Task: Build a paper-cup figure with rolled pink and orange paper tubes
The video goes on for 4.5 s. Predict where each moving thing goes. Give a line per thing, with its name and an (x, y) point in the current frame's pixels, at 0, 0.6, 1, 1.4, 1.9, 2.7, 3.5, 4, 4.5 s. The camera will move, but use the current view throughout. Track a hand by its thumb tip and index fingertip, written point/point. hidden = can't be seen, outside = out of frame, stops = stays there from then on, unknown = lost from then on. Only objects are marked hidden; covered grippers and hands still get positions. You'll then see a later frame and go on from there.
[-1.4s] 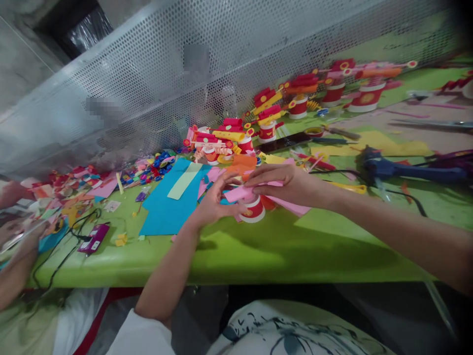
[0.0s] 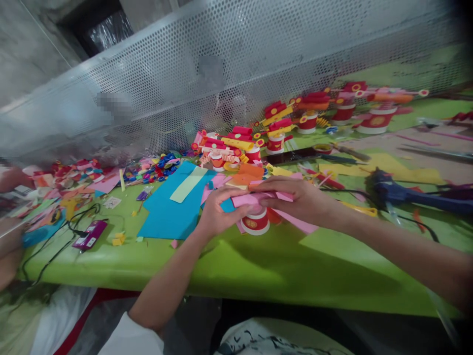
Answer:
left hand: (253, 208)/(250, 193) (253, 208)/(252, 198) (252, 208)/(249, 200) (249, 207)/(247, 197) (250, 206)/(248, 194) (253, 231)/(246, 182) (259, 222)/(256, 201) (262, 210)/(259, 196) (260, 206)/(259, 201)
right hand: (260, 202)/(250, 191) (260, 205)/(252, 197) (262, 204)/(255, 198) (264, 204)/(255, 200) (264, 202)/(254, 193) (260, 198)/(250, 190) (256, 202)/(249, 197) (257, 199)/(246, 190) (253, 194)/(247, 191)

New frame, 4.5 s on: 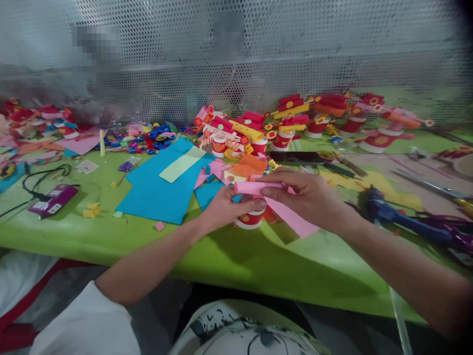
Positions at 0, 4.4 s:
pink rolled paper tube: (256, 187) (298, 162)
left hand: (266, 203)/(263, 197) (196, 159)/(200, 153)
right hand: (262, 189)/(254, 183) (301, 156)/(294, 159)

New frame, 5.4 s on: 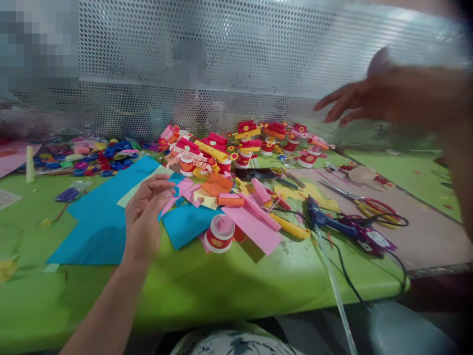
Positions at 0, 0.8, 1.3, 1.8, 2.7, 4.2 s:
stack of pink and orange paper tubes: (231, 199) (231, 199) (235, 196) (228, 200) (216, 193) (219, 199)
left hand: (170, 190)/(172, 187) (213, 225)/(212, 198) (222, 243)/(218, 202) (202, 195)/(205, 194) (204, 200)/(199, 190) (213, 211)/(208, 195)
right hand: (352, 73)/(323, 123) (279, 229)/(279, 235) (240, 198)/(235, 193) (231, 209)/(228, 195) (227, 206)/(215, 174) (337, 221)/(332, 221)

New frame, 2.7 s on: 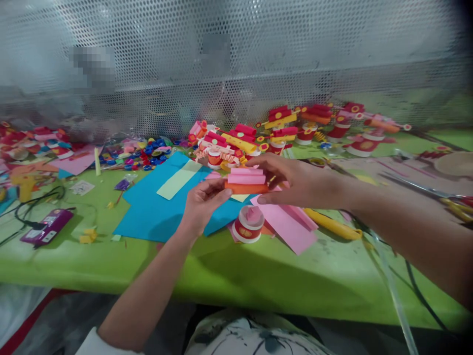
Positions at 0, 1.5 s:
left hand: (234, 191)/(228, 182) (242, 202)/(237, 186)
right hand: (257, 197)/(244, 165) (407, 223)/(400, 223)

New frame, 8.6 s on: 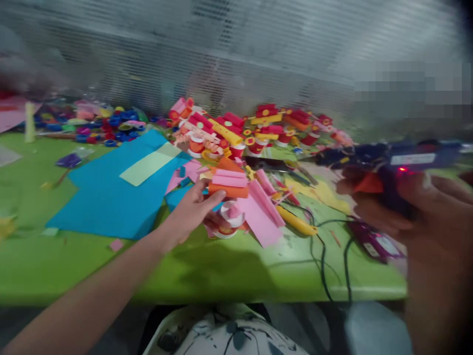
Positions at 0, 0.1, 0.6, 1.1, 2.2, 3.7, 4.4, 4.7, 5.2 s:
stack of pink and orange paper tubes: (229, 184) (229, 184) (231, 184) (231, 183) (264, 185) (249, 194) (245, 192) (249, 189) (254, 187)
blue hot glue gun: (392, 163) (417, 165) (359, 215) (350, 214) stops
left hand: (231, 191)/(225, 184) (232, 192)/(225, 185) (234, 196)/(225, 186) (232, 190)/(224, 184) (247, 232)/(229, 188) (252, 227)/(240, 206) (253, 227)/(240, 213) (255, 227)/(242, 208) (253, 227)/(242, 207)
right hand: (405, 178)/(367, 184) (400, 181)/(379, 190) (352, 223)/(346, 211) (345, 212)/(338, 195) (269, 195)/(261, 168) (253, 197)/(241, 176) (251, 190)/(229, 177) (257, 189)/(233, 173) (261, 185)/(238, 165)

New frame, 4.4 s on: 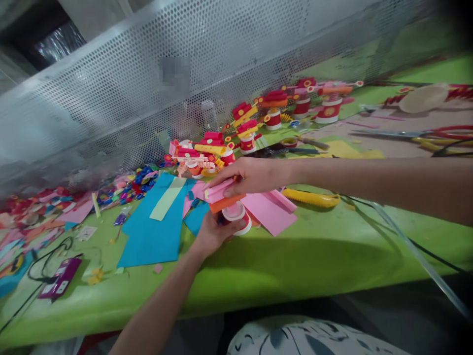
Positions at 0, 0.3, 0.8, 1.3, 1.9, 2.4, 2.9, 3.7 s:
left hand: (248, 220)/(240, 213) (248, 220)/(240, 207) (248, 220)/(239, 207) (247, 219)/(239, 212) (247, 219)/(239, 212) (247, 219)/(239, 212) (246, 219)/(239, 211) (232, 214)/(219, 201)
right hand: (227, 191)/(208, 189) (227, 189)/(207, 185) (223, 185)/(202, 179) (227, 192)/(210, 185) (227, 191)/(211, 185) (230, 196)/(210, 187) (231, 200)/(213, 191) (232, 202)/(212, 193)

